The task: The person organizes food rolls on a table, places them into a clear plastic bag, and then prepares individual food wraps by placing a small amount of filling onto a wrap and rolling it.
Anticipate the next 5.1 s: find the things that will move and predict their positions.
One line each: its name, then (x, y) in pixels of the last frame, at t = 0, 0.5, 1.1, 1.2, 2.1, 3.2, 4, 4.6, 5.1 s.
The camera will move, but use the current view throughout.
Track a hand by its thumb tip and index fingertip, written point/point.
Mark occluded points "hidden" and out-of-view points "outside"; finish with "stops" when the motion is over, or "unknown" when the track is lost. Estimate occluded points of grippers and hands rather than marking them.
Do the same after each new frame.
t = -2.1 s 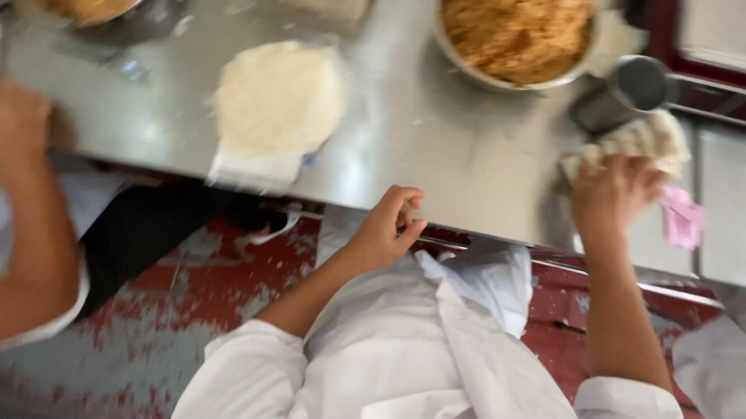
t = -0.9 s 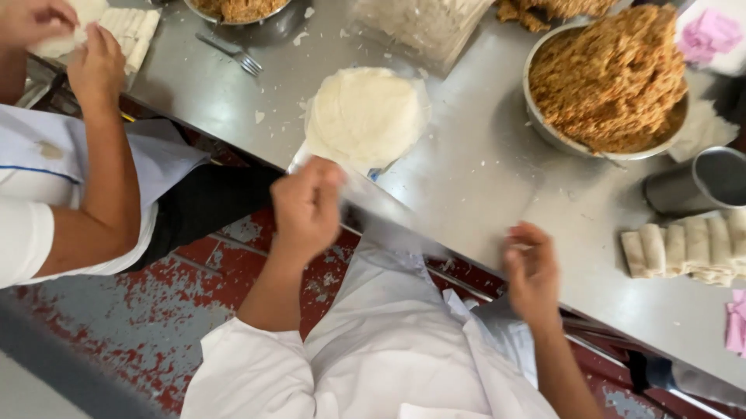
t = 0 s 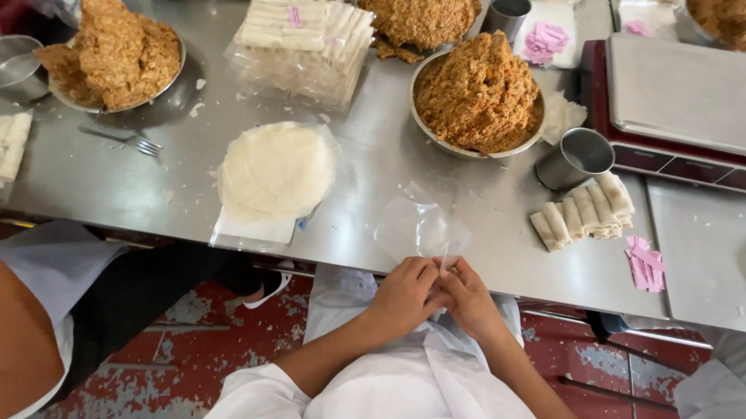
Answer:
clear plastic bag: (422, 230) (430, 237) (418, 231) (430, 222) (453, 239) (457, 237) (468, 203) (462, 221) (468, 219)
left hand: (449, 295)/(433, 282) (430, 282)/(424, 291) (441, 285)/(423, 298) (430, 280)/(424, 294) (444, 295)/(440, 301) (413, 235)/(415, 229) (463, 274)/(465, 280) (481, 296)/(476, 310) (491, 302)/(491, 311)
right hand: (442, 271)/(434, 260) (447, 279)/(451, 287) (454, 273)/(447, 277) (459, 269)/(446, 272) (440, 283)/(449, 303) (451, 264)/(480, 269) (495, 232)/(464, 203) (475, 221)/(467, 197) (479, 209)/(462, 191)

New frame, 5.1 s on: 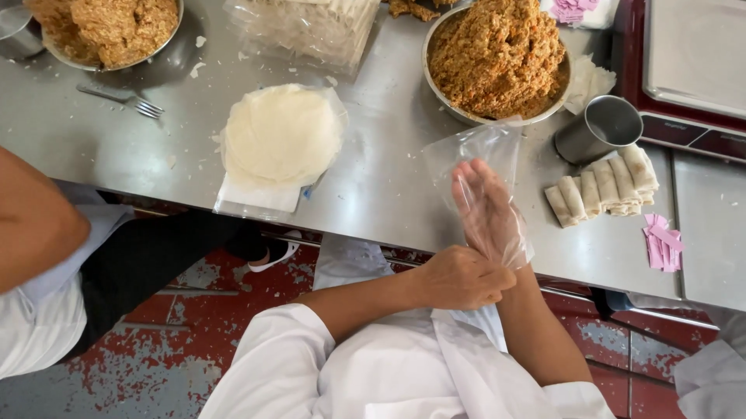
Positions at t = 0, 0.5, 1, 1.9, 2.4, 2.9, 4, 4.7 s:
clear plastic bag: (480, 190) (505, 196) (500, 203) (523, 240) (469, 182) stops
bunch of four spring rolls: hidden hidden hidden hidden hidden (594, 186) (541, 174) (534, 168)
left hand: (499, 276)/(499, 285) (504, 281)/(502, 294) (504, 285)/(504, 295) (471, 211)/(466, 212) (446, 160)/(432, 120) (567, 183)/(583, 164) (528, 161)/(546, 148) (546, 178)/(561, 148)
right hand: (492, 180)/(475, 160) (537, 168)/(488, 144) (539, 173)/(511, 142) (522, 241)/(522, 203) (651, 192)/(652, 187) (615, 194)/(593, 205) (546, 181)/(569, 166) (517, 194)/(552, 163)

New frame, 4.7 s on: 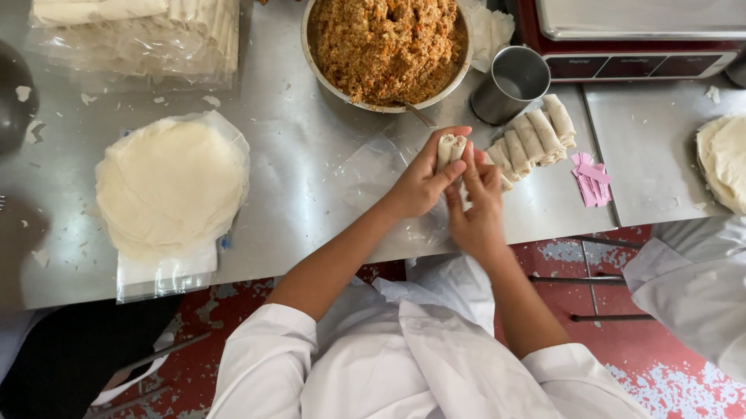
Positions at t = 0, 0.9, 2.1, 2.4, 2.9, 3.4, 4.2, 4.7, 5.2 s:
clear plastic bag: (390, 189) (390, 189) (390, 189) (390, 189) (390, 189) (393, 191) (427, 195) (463, 212) (443, 224)
bunch of four spring rolls: (452, 155) (460, 160) (457, 174) (467, 186) (462, 212) (490, 268) (451, 217) (457, 201) (428, 211)
left hand: (466, 165)/(472, 128) (460, 158)/(462, 147) (484, 162)/(474, 156) (475, 177)/(465, 165) (475, 201)/(443, 144) (439, 240)/(444, 223) (471, 260)/(466, 266) (489, 282)/(479, 290) (393, 245)/(405, 213)
right hand: (444, 183)/(468, 145) (488, 164)/(489, 147) (521, 150)/(517, 156) (492, 181)/(506, 152) (462, 214)/(507, 160) (511, 254)/(489, 234) (464, 243)/(462, 221) (452, 229)/(464, 202) (438, 229)/(448, 197)

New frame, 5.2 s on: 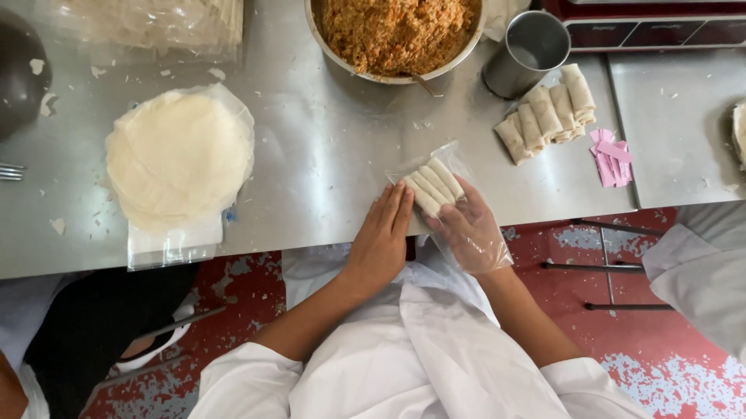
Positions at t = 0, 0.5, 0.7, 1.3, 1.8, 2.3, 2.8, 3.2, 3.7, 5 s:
clear plastic bag: (450, 205) (446, 201) (448, 201) (445, 191) (448, 205) (448, 205) (448, 205) (448, 205) (448, 205) (448, 189)
bunch of four spring rolls: (432, 189) (419, 192) (418, 189) (408, 186) (399, 183) stops
pair of spring rolls: hidden hidden hidden hidden (582, 82) (477, 137) (492, 138) (481, 136) (571, 36) (543, 244)
left hand: (397, 224)/(410, 191) (437, 252)/(467, 231) (437, 247)/(466, 224) (422, 197)/(442, 166) (481, 134)/(494, 118) (481, 135)/(478, 132) (485, 140)/(485, 122) (476, 133)/(481, 101) (454, 118)/(467, 115) (505, 223)/(515, 215)
right hand: (445, 209)/(457, 177) (438, 228)/(434, 180) (437, 220)/(431, 175) (603, 128)/(594, 129) (585, 95)/(583, 109) (543, 119)/(568, 117) (507, 136)/(505, 124) (460, 161)/(495, 107) (575, 46)/(569, 26) (552, 271)/(554, 236)

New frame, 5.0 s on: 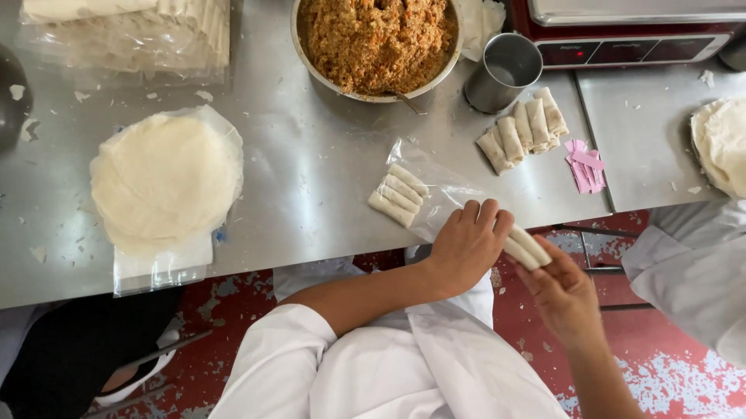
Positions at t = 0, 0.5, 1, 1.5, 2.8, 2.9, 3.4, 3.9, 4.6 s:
clear plastic bag: (434, 198) (426, 195) (424, 196) (425, 201) (422, 208) stops
pair of spring rolls: (526, 248) (438, 184) (424, 176) (421, 169) stops
bunch of three spring rolls: hidden hidden hidden hidden (516, 134) (516, 138) (407, 199) (420, 200) (431, 197)
left hand: (489, 229)/(498, 221) (497, 218)/(493, 216) (488, 207)/(486, 211) (493, 212)/(488, 209) (443, 242)/(443, 195) (440, 227)/(441, 189) (414, 189)/(421, 181) (423, 205)/(433, 179) (421, 198)/(432, 163)
right hand: (536, 274)/(536, 240) (471, 223)/(465, 199) (457, 212)/(453, 194) (458, 208)/(444, 197) (527, 140)/(524, 149) (523, 147)/(520, 155) (481, 168)/(502, 158) (479, 175)/(475, 175) (445, 206)/(454, 177)

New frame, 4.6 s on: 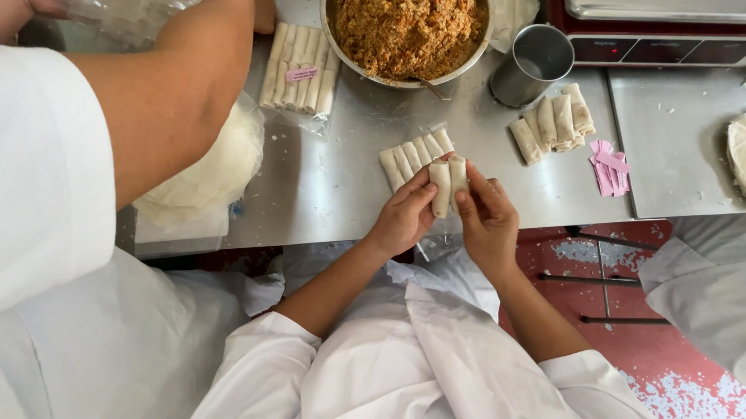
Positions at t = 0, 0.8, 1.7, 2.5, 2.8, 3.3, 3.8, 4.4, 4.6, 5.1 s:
spring roll: hidden hidden (554, 118) (481, 177) (480, 184) (500, 163) stops
left hand: (437, 185)/(451, 151) (452, 196)/(448, 172) (457, 191)/(465, 178) (464, 186)/(461, 174) (464, 186)/(464, 175) (458, 180)/(458, 168) (466, 176)/(466, 164) (470, 178)/(469, 171) (470, 178)/(464, 173) (465, 179)/(462, 170)
right hand: (461, 195)/(472, 167) (544, 152)/(543, 150) (550, 131)/(565, 134) (472, 197)/(499, 163) (472, 207)/(495, 166) (549, 130)/(576, 127) (498, 169)/(492, 164) (476, 192)/(481, 169) (510, 162)/(511, 158) (590, 104)/(585, 123)

